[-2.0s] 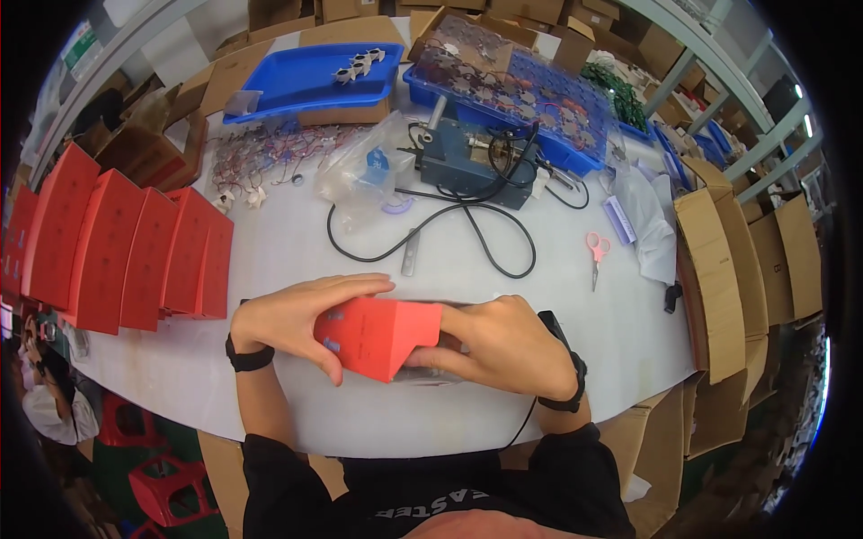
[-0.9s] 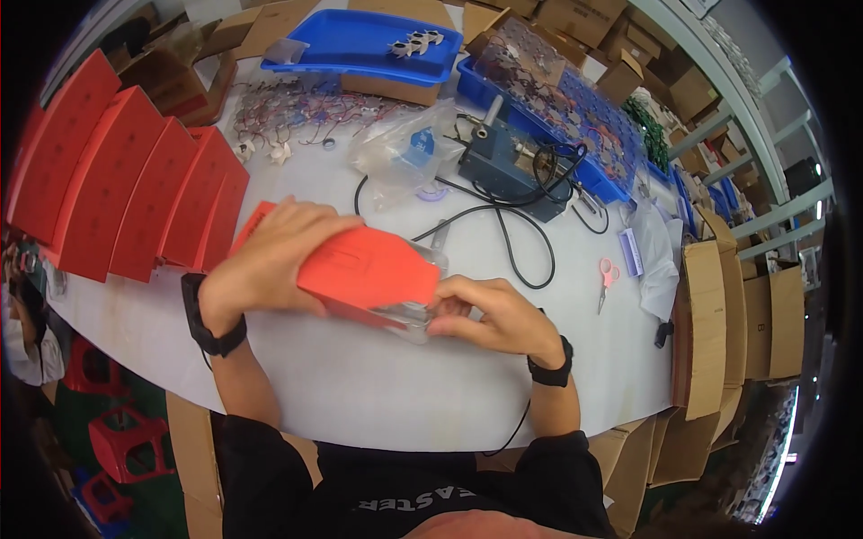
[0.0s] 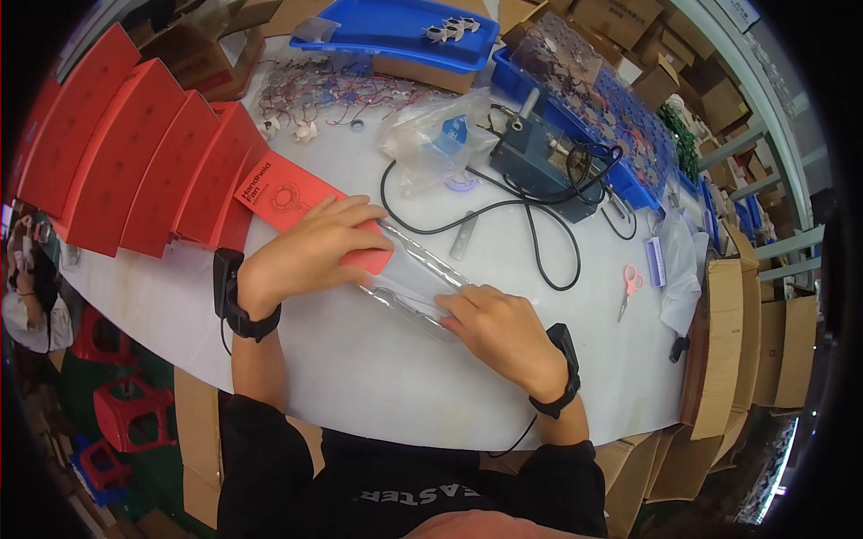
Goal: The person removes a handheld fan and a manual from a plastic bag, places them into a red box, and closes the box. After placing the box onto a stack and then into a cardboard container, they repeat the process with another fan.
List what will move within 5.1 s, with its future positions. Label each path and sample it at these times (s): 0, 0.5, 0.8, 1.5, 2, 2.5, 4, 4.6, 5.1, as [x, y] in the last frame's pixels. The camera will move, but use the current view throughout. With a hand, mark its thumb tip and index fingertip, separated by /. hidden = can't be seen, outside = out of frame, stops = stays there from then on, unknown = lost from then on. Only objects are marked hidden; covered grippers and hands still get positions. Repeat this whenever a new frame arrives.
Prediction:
white plastic bag: [415, 276] [420, 278] [397, 271] [415, 277] [498, 297] [414, 225] [394, 244] [358, 228] [376, 220]
grey handheld fan: hidden hidden hidden hidden [471, 290] [405, 224] [411, 296] [397, 327] [398, 341]
left hand: [358, 287]/[385, 246] [381, 261]/[385, 237] [343, 240]/[363, 209] [363, 293]/[400, 209] [411, 312]/[452, 208] [312, 159]/[344, 141] [374, 182]/[387, 156] [334, 152]/[332, 130] [344, 164]/[324, 128]
right hand: [447, 323]/[448, 309] [448, 320]/[457, 316] [448, 318]/[458, 311] [442, 281]/[452, 271] [617, 269]/[606, 257] [529, 251]/[522, 221] [423, 321]/[398, 299] [390, 366]/[379, 322] [378, 385]/[376, 329]

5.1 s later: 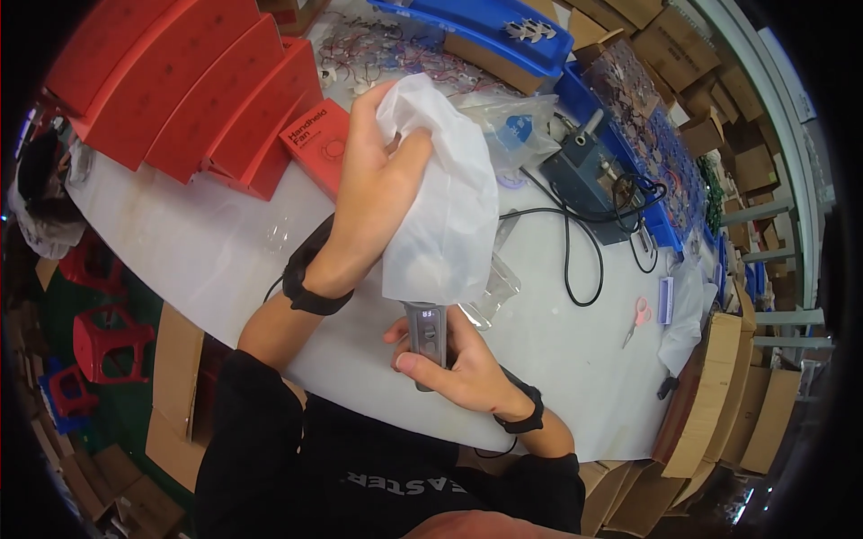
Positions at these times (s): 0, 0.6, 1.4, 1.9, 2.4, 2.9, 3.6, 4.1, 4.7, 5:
white plastic bag: [440, 195] [507, 172] [570, 344] [491, 375] [496, 373] [458, 399] [472, 397] [494, 413] [485, 433] [486, 432]
grey handheld fan: [427, 323] [526, 316] [558, 340] hidden hidden hidden hidden hidden hidden hidden
left hand: [423, 130]/[406, 89] [515, 274]/[514, 197] [491, 426]/[524, 374] [509, 436]/[569, 315] [497, 419]/[520, 392] [481, 407]/[476, 406] [463, 435]/[543, 341] [459, 443]/[507, 416] [496, 455]/[523, 434] [504, 444]/[515, 433]
right hand: [400, 365]/[404, 306] [481, 309]/[534, 245] [554, 380]/[620, 323] [485, 375]/[507, 347] [515, 378]/[535, 344] [496, 412]/[489, 354] [482, 428]/[496, 387] [528, 431]/[528, 404] [523, 463]/[522, 445] [524, 453]/[517, 436]

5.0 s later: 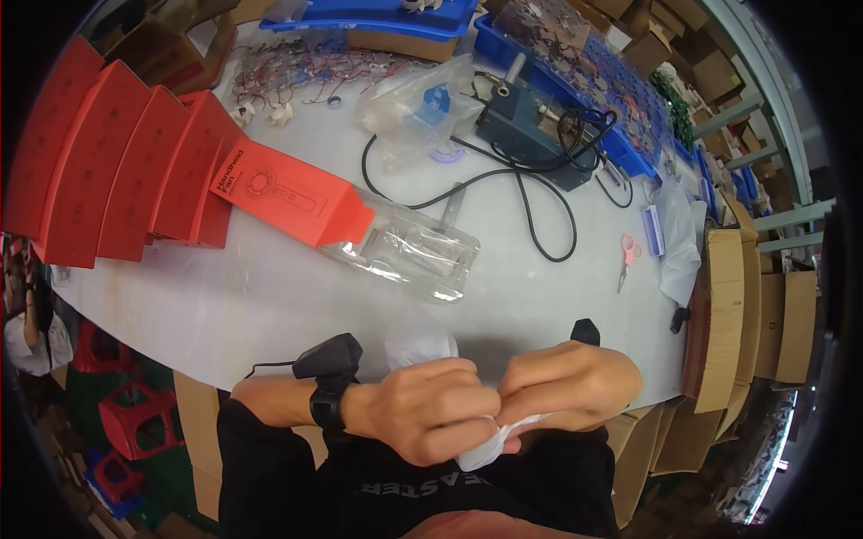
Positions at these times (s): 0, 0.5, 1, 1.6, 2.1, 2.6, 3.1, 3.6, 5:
white plastic bag: [465, 424] [449, 402] [448, 403] [460, 404] [452, 405] [467, 429] [477, 400] [482, 406] [419, 359]
left hand: [494, 431]/[491, 422] [495, 435]/[460, 370] [497, 451]/[492, 432] [505, 410]/[505, 392] [504, 450]/[509, 428] [504, 468]/[520, 394] [491, 454]/[496, 365] [505, 440]/[519, 365] [492, 381]/[520, 336]
right hand: [510, 440]/[497, 423] [491, 417]/[490, 394] [520, 443]/[498, 427] [511, 400]/[507, 380] [515, 423]/[496, 408] [509, 415]/[496, 403] [522, 395]/[511, 370] [531, 402]/[523, 376] [483, 409]/[477, 363]

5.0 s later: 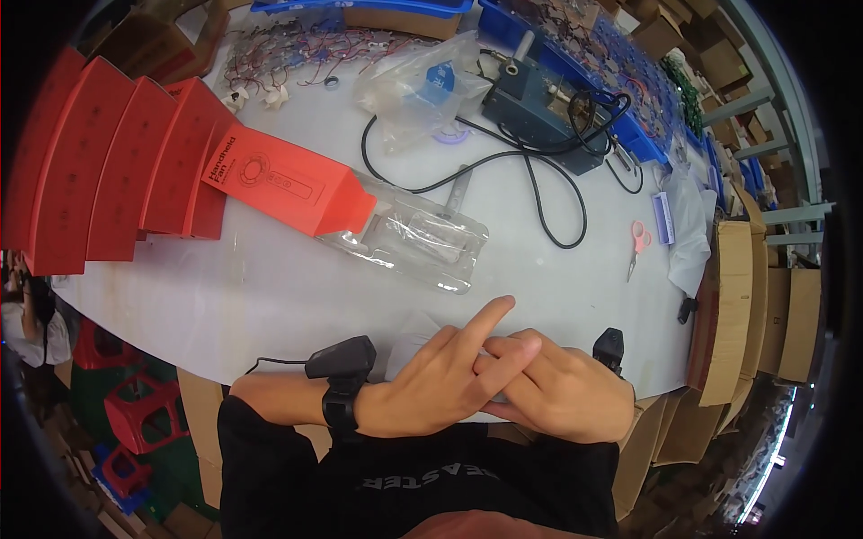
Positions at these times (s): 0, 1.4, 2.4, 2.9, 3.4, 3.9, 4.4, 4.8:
red handheld fan box: [286, 182] [271, 176] [262, 177] [263, 180] [282, 177] [314, 193] [364, 228] [401, 239]
clear plastic tray: [415, 239] [415, 239] [415, 239] [387, 237] [398, 235] [425, 230] [530, 244] [563, 235]
white plastic bag: [425, 353] [445, 363] [393, 223] [388, 227] [395, 224] [417, 219] [450, 162] hidden
left hand: [500, 375]/[532, 332] [315, 188]/[336, 164] [313, 186]/[336, 158] [314, 183]/[335, 158] [294, 225]/[309, 150] [328, 251]/[352, 153] [333, 274]/[365, 166] [355, 253]/[400, 171]
right hand: [491, 405]/[486, 358] [504, 399]/[478, 361] [439, 268]/[451, 219] [431, 286]/[445, 232] [434, 294]/[450, 205] [417, 269]/[465, 180] [507, 323]/[601, 242] [495, 294]/[557, 252]

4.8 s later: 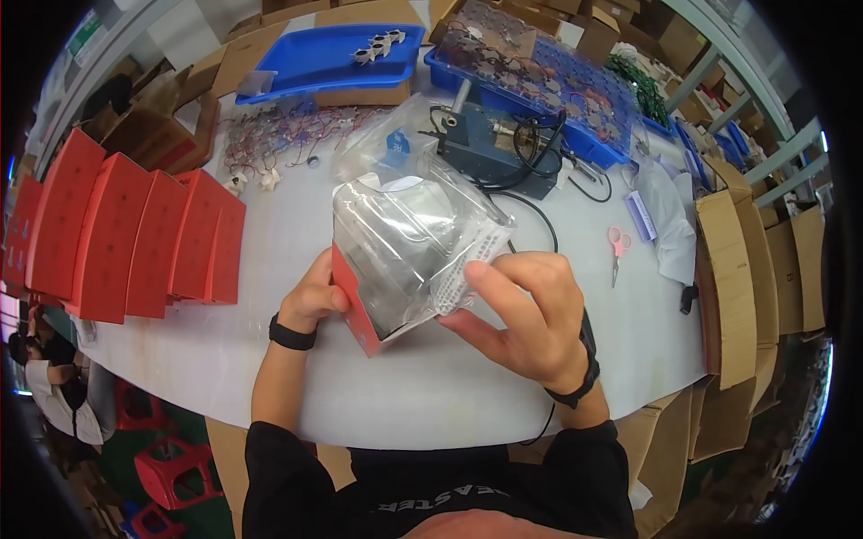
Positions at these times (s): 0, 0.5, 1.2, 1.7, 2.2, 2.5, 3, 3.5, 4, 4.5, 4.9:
red handheld fan box: [378, 286] [378, 281] [398, 292] [394, 297] [400, 310] [395, 312] [399, 301] [393, 304] [386, 296] [392, 296] [397, 302]
clear plastic tray: [418, 249] [403, 269] [422, 280] [393, 302] [414, 322] [413, 313] [399, 298] [405, 285] [405, 281] [412, 280] [422, 284]
left hand: [338, 300]/[376, 230] [333, 301]/[373, 230] [346, 309]/[389, 247] [330, 309]/[373, 256] [385, 294]/[386, 226] [386, 318]/[366, 224] [364, 322]/[351, 275] [357, 308]/[354, 282] [362, 302]/[387, 249] [374, 286]/[379, 222] [382, 306]/[385, 226]
right hand: [446, 315]/[468, 268] [446, 338]/[438, 295] [471, 345]/[455, 313] [468, 310]/[462, 249] [430, 296]/[423, 228] [436, 305]/[433, 221] [462, 313]/[456, 240] [428, 329]/[434, 260] [428, 313]/[434, 238] [440, 305]/[422, 239] [421, 316]/[428, 225]

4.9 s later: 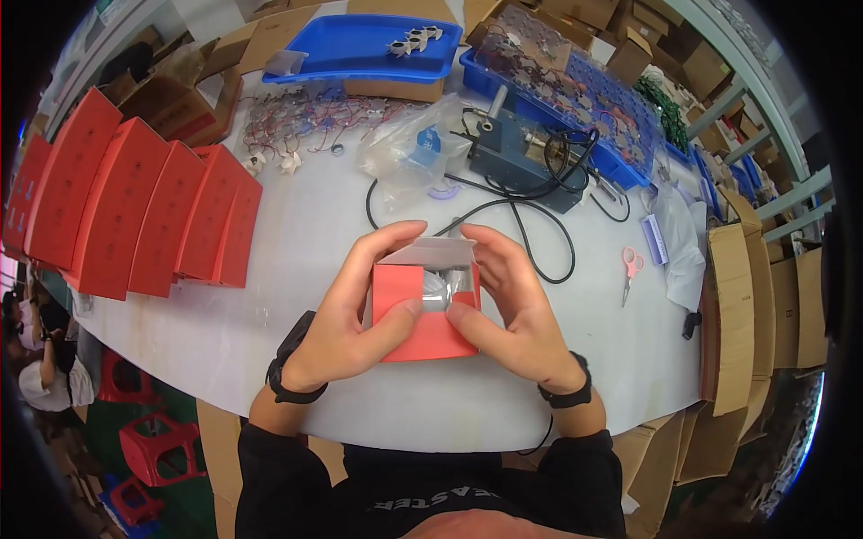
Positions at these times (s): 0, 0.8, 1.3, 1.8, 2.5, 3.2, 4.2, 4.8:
red handheld fan box: [425, 305] [433, 309] [432, 317] [429, 312] [430, 316] [429, 318] [429, 238] hidden
left hand: [409, 307]/[421, 226] [419, 303]/[424, 272] [420, 297]/[424, 277] [419, 284]/[417, 275] [416, 294]/[420, 274] [419, 300]/[421, 278] [406, 312]/[372, 218] unknown
right hand: [446, 321]/[462, 229] [445, 335]/[441, 270] [441, 329]/[438, 275] [442, 314]/[434, 274] [444, 320]/[434, 276] [442, 318]/[424, 269] [453, 282]/[454, 241] [395, 320]/[384, 279]

